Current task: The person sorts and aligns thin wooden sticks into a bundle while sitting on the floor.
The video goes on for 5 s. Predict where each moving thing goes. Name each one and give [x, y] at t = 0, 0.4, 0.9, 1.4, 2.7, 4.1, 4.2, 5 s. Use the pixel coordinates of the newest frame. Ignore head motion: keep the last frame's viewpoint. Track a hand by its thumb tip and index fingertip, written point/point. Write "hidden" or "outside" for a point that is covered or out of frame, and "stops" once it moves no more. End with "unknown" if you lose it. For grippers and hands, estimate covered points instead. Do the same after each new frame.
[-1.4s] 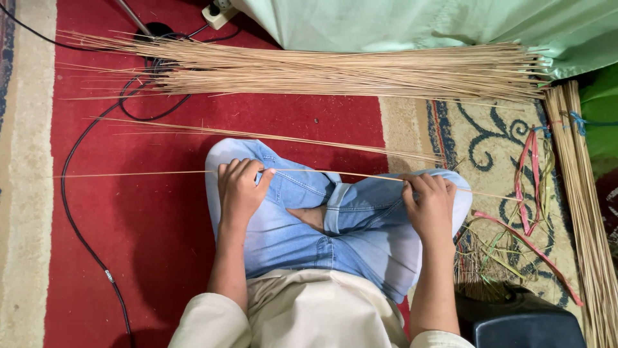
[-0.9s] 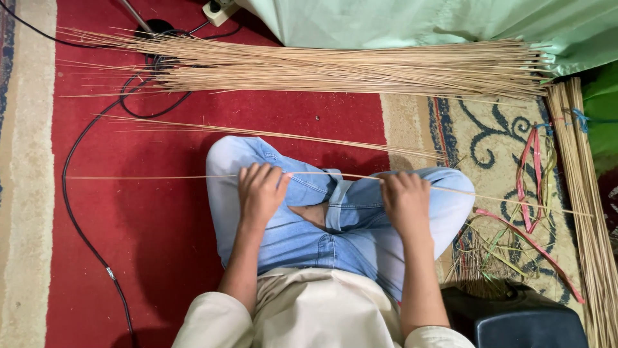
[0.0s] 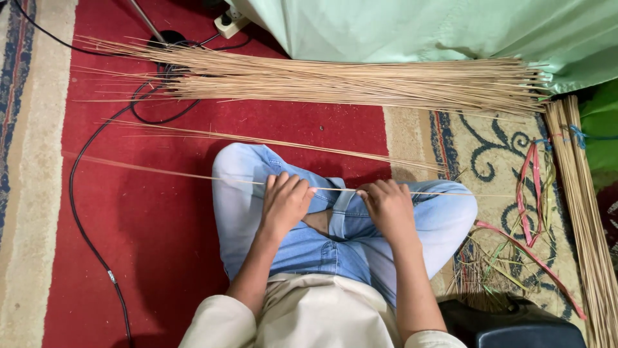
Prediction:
single thin wooden stick: [295, 187] [328, 192] [312, 190] [363, 193] [283, 178] [292, 189] [314, 199] [384, 200]
left hand: [317, 188]/[303, 194] [312, 189]/[298, 194] [304, 191]/[297, 195] [288, 184]/[283, 189] [283, 178]/[279, 178] [275, 189]/[264, 193] [301, 197]/[289, 199] [295, 192]/[285, 197]
right hand: [358, 193]/[365, 194] [355, 199]/[362, 200] [360, 195]/[366, 196] [373, 196]/[375, 197] [419, 195]/[424, 191] [422, 209]/[416, 210] [391, 209]/[387, 208] [400, 204]/[399, 202]

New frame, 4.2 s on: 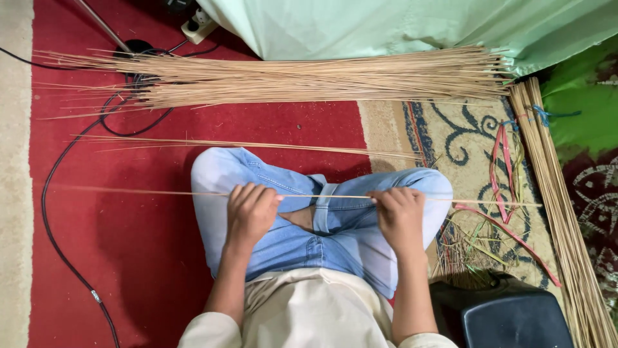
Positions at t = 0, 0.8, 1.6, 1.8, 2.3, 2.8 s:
single thin wooden stick: [297, 196] [366, 190] [349, 186] [333, 197] [282, 191] [271, 190]
left hand: [284, 195]/[273, 198] [277, 190]/[268, 197] [251, 184]/[248, 191] [300, 198]/[297, 199] [280, 190]/[276, 194] [269, 190]/[254, 191]
right hand: [373, 199]/[369, 198] [381, 193]/[380, 191] [396, 191]/[396, 191] [351, 198]/[351, 196] [369, 194]/[369, 192] [390, 192]/[390, 189]

